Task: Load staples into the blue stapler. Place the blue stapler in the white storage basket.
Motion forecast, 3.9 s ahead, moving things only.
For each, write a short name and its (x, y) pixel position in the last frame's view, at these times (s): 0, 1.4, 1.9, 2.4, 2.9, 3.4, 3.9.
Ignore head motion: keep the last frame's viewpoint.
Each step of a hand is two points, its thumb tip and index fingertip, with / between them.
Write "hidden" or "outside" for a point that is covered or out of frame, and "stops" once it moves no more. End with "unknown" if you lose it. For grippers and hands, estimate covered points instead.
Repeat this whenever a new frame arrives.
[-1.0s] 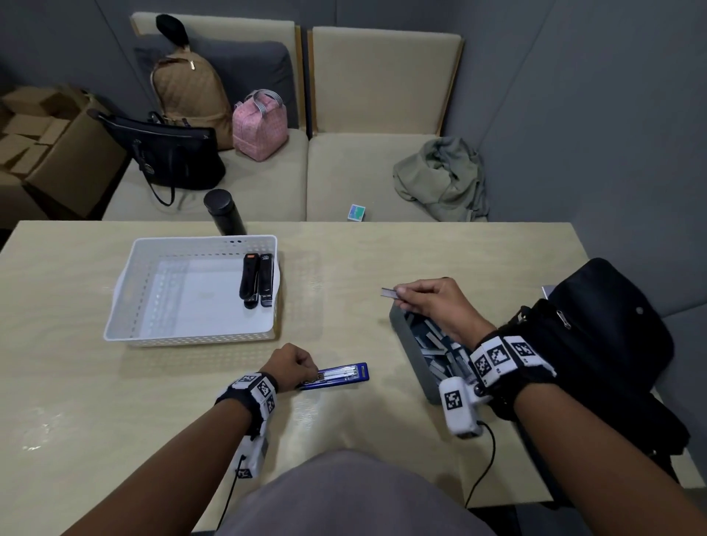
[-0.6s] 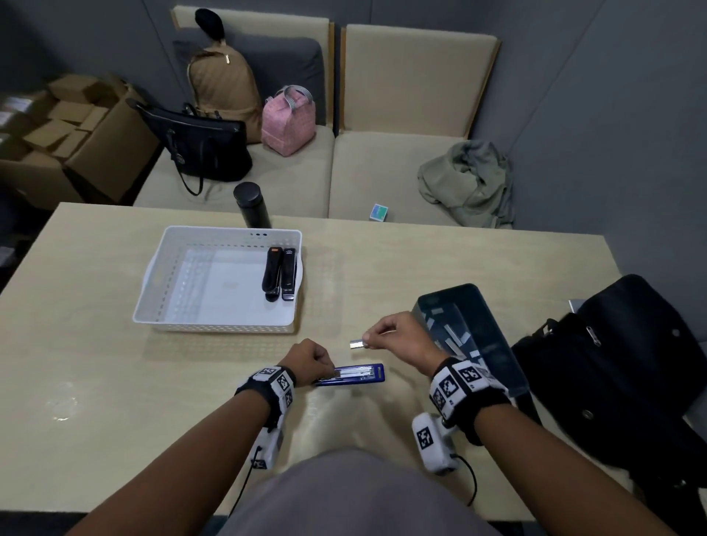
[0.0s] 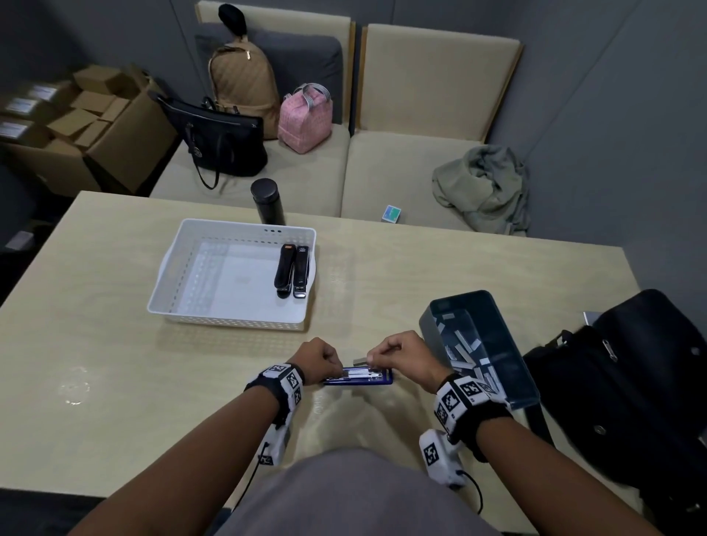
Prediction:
blue stapler: (358, 377) (353, 376) (345, 376) (354, 369) (365, 374) (337, 329) (259, 270)
left hand: (335, 374)/(338, 375) (335, 374)/(337, 375) (304, 388)/(307, 370) (345, 364)/(354, 337) (340, 364)/(352, 356) (328, 303)/(323, 289) (263, 249)/(269, 262)
right hand: (368, 362)/(372, 359) (375, 377)/(368, 365) (374, 382)/(368, 356) (371, 383)/(367, 359) (353, 384)/(361, 359) (324, 348)/(323, 335) (261, 324)/(261, 281)

